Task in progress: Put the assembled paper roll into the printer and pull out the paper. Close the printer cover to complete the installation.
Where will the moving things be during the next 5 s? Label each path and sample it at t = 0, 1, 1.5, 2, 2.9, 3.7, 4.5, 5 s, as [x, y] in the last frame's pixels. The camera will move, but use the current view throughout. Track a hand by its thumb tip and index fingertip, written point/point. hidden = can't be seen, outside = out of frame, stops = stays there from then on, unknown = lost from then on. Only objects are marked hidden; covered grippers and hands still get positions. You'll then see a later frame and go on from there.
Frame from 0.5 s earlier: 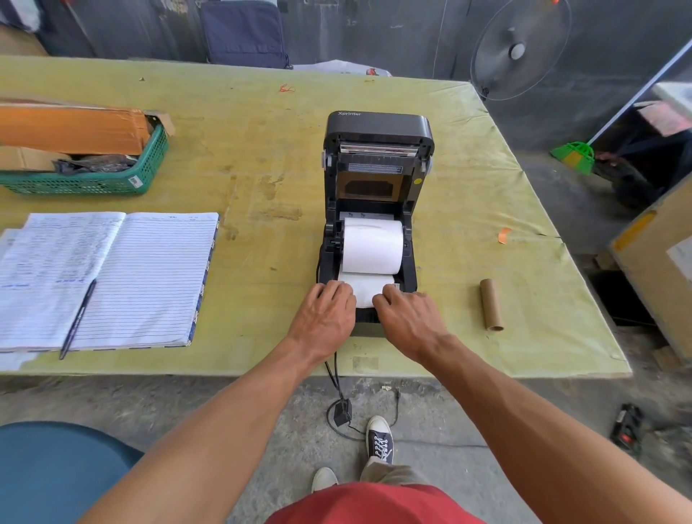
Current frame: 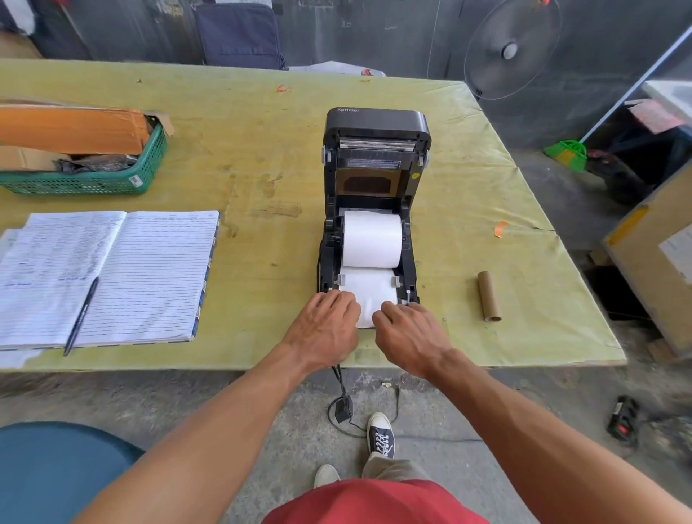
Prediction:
white paper roll: [371, 255] [365, 263] [362, 264] [361, 261] [374, 254] [369, 368] stops
black printer cover: [375, 153] [375, 153] [375, 153] [375, 153] [375, 153] [378, 145] [377, 164] [373, 241]
left hand: [349, 326]/[348, 320] [348, 330]/[363, 302] [351, 334]/[365, 305] [351, 310]/[352, 309] [350, 308]/[350, 300] [350, 106]/[320, 122] [353, 160]/[337, 182] [329, 237]/[326, 274]
right hand: [387, 329]/[388, 330] [391, 340]/[385, 317] [378, 329]/[378, 306] [386, 313]/[386, 298] [382, 317]/[387, 298] [437, 106]/[449, 114] [423, 166]/[419, 177] [413, 241]/[416, 272]

